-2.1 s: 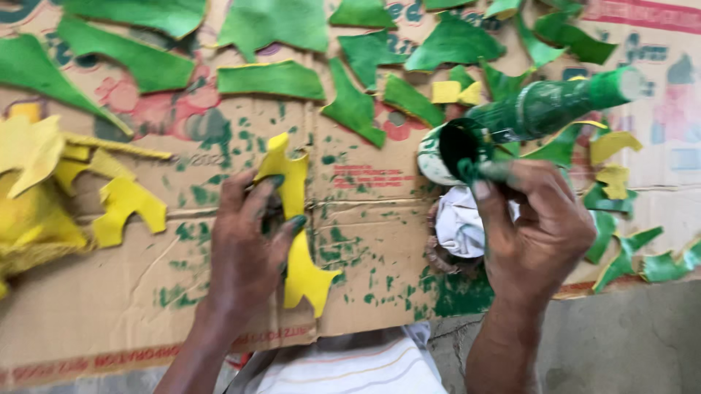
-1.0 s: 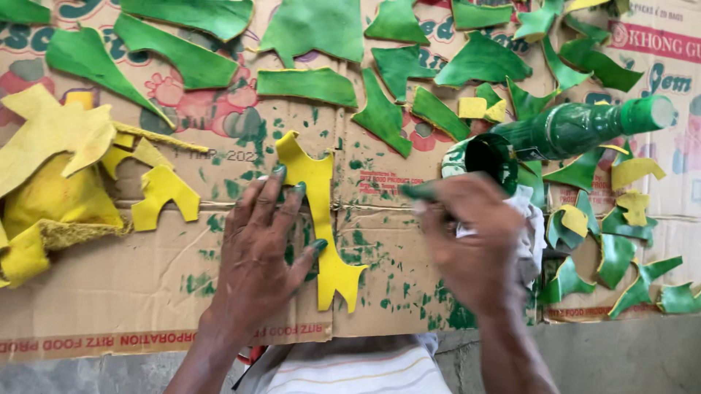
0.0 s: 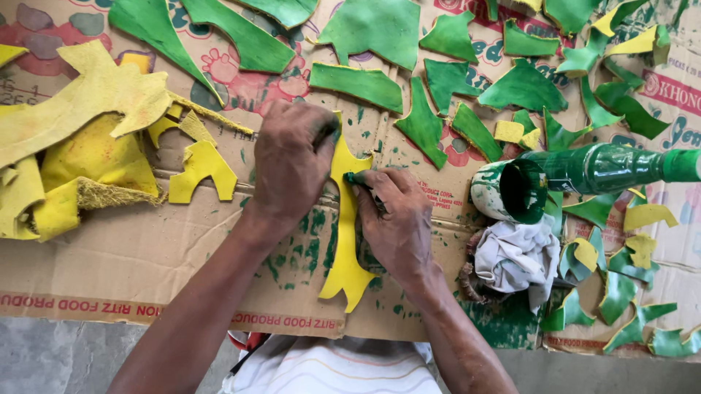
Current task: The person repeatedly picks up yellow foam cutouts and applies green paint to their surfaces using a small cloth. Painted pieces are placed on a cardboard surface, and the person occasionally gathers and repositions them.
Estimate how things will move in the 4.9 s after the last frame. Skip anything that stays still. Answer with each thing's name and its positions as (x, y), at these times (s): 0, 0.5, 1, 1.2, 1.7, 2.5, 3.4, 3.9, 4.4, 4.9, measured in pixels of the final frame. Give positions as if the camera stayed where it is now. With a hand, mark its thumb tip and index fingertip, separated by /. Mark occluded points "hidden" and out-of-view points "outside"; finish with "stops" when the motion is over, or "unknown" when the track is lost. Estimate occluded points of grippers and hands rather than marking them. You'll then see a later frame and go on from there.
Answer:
long forked foam cutout: (346, 219) (340, 217) (330, 213) (331, 219) (333, 216) (327, 211) (328, 211) (324, 218) (329, 214) (334, 212)
small green paint-soaked cloth: (352, 178) (329, 149) (315, 141) (323, 140) (316, 132) (302, 115) (305, 118) (302, 162) (314, 170) (338, 156)
left hand: (332, 134)/(332, 121) (309, 181)/(313, 156) (287, 165)/(300, 128) (294, 140)/(320, 121) (283, 147)/(288, 145) (289, 195)/(294, 167) (294, 184)/(281, 173) (283, 182)/(279, 159) (286, 153)/(282, 101) (301, 170)/(300, 148)
right hand: (358, 190)/(361, 173) (337, 157)/(339, 144) (323, 150)/(325, 134) (325, 151)/(323, 133) (321, 136)/(324, 124) (309, 118)/(310, 107) (315, 127)/(310, 112) (311, 171)/(306, 156) (324, 179)/(320, 165) (346, 161)/(347, 150)

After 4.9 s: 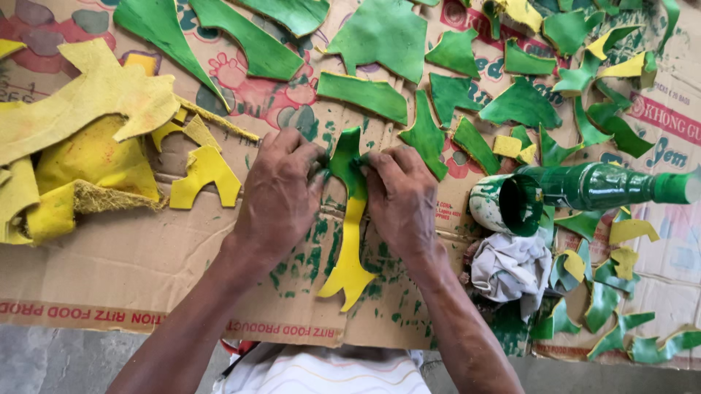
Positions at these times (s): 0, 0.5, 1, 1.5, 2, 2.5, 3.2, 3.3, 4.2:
long forked foam cutout: (353, 219) (360, 215) (352, 221) (353, 225) (354, 232) (358, 224) (354, 236) (355, 237) (369, 225)
small green paint-soaked cloth: (359, 163) (373, 173) (352, 161) (357, 185) (364, 200) (347, 240) (313, 318) (312, 316) (359, 268)
left hand: (322, 177)/(323, 154) (326, 186)/(316, 164) (325, 187)/(318, 159) (322, 196)/(316, 157) (344, 335)/(349, 291) (325, 348)/(332, 313) (291, 318)/(293, 295) (285, 313)/(290, 290) (330, 318)/(327, 288)
right hand: (367, 168)/(369, 157) (375, 181)/(375, 169) (359, 166)/(359, 153) (363, 189)/(365, 178) (367, 208)/(372, 198) (358, 249)/(360, 238) (335, 336)/(322, 314) (326, 323)/(315, 310) (366, 276)/(369, 264)

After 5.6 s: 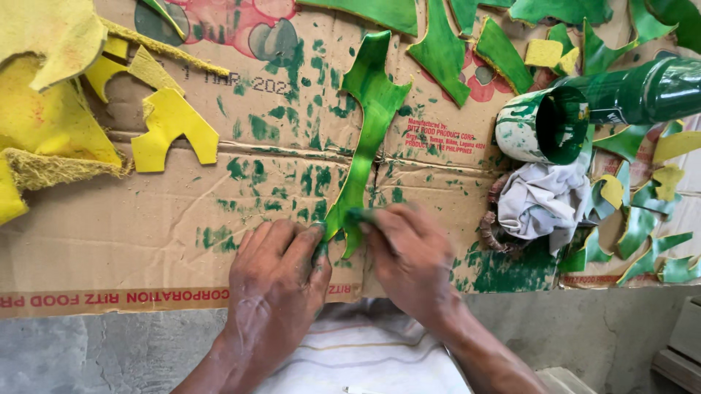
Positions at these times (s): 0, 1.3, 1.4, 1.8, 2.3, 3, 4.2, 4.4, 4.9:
long forked foam cutout: (366, 151) (360, 154) (357, 155) (348, 155) (348, 158) (351, 164) (348, 188) stops
small green paint-soaked cloth: (355, 217) (346, 229) (323, 232) (340, 162) (342, 245) (330, 199) (441, 70) (426, 104) (388, 144)
left hand: (322, 261)/(318, 227) (316, 258)/(303, 223) (309, 262)/(298, 231) (299, 266)/(289, 238) (299, 261)/(290, 230) (297, 269)/(285, 237) (287, 296)/(274, 243) (284, 205)/(287, 163) (364, 61)/(354, 36)
right hand: (370, 228)/(372, 215) (358, 241)/(361, 226) (336, 244)/(335, 228) (349, 171)/(352, 159) (344, 253)/(345, 241) (342, 210)/(341, 195) (448, 76)/(454, 71) (437, 113)/(444, 103) (398, 153)/(402, 137)

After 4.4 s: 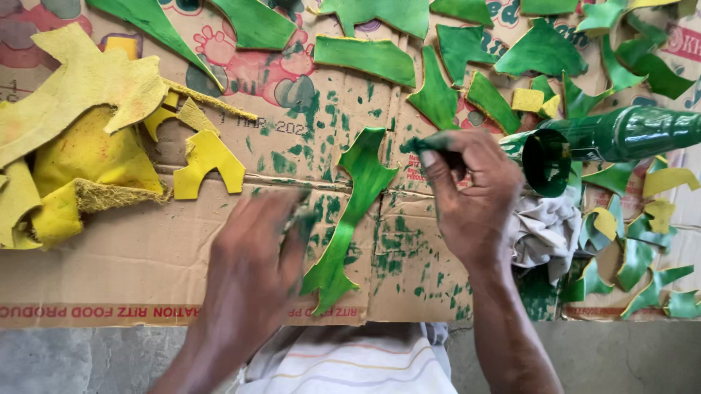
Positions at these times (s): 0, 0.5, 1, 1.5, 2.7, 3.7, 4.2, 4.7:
long forked foam cutout: (350, 219) (347, 217) (348, 220) (343, 216) (348, 211) (345, 214) (287, 197) (342, 206)
small green paint-soaked cloth: (413, 146) (382, 179) (380, 175) (360, 165) (367, 164) (378, 147) (441, 198) (477, 238)
left hand: (295, 230)/(298, 195) (362, 112)/(354, 93) (366, 122)/(370, 97) (373, 121)/(370, 81) (338, 241)/(339, 160) (331, 256)/(330, 174) (350, 218)/(390, 172) (396, 245)/(449, 193)
right hand: (422, 153)/(428, 145) (391, 186)/(394, 172) (389, 183)/(391, 169) (367, 173)/(368, 158) (365, 174)/(372, 162) (386, 158)/(391, 145) (450, 209)/(460, 196) (481, 249)/(499, 235)

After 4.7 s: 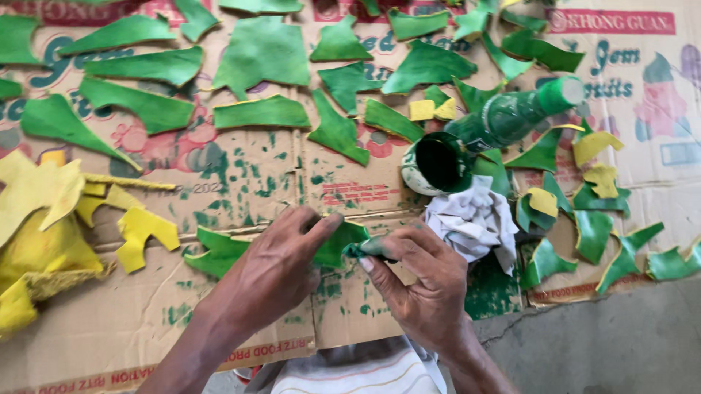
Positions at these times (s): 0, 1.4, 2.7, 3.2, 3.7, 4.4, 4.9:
long forked foam cutout: (257, 250) (630, 223) (664, 155) (664, 155) hidden hidden hidden
small green paint-soaked cloth: (355, 251) outside outside (644, 251) (464, 236) (277, 258) (318, 242)
T-shaped yellow foam cutout: (31, 192) (31, 192) (31, 192) (31, 192) (31, 192) outside outside
left hand: (308, 273)/(337, 216) (663, 295)/outside (670, 251)/(700, 224) (570, 280)/(602, 241) (384, 276)/(411, 224) (62, 219)/outside outside
right hand: (364, 260)/(373, 243) outside outside (656, 258)/(666, 257) (460, 235)/(482, 220) (273, 260)/(291, 236) (316, 243)/(340, 223)

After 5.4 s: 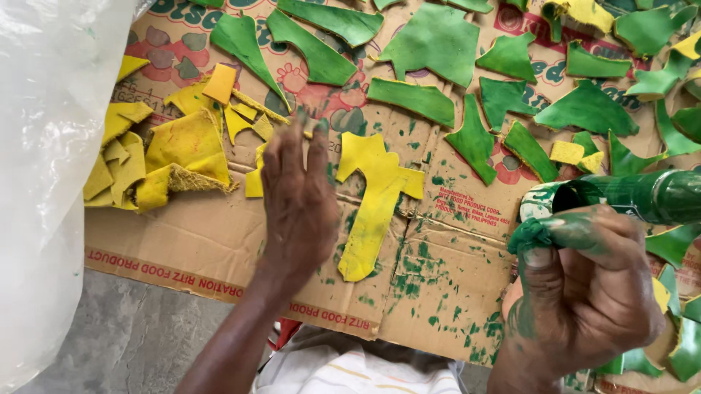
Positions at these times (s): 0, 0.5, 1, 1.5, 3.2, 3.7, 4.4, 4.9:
small green paint-soaked cloth: (530, 235) (502, 227) (469, 208) (370, 218) (282, 197) (302, 192) (368, 182) (433, 186)
pile of yellow foam scraps: (170, 153) (170, 153) (121, 174) (98, 167) (98, 167) (62, 146) (67, 190) (103, 190)
large translucent plastic bag: (49, 175) (49, 175) (49, 175) (49, 175) hidden outside stops
left hand: (318, 173)/(319, 120) (280, 169)/(276, 134) (212, 139)/(161, 76) (157, 64)/outside unknown
right hand: (536, 240)/(553, 231) (501, 229)/(528, 220) (469, 212)/(492, 202) (373, 223)/(390, 205) (290, 202)/(289, 181) (308, 198)/(311, 180) (367, 183)/(382, 167) (429, 188)/(454, 178)

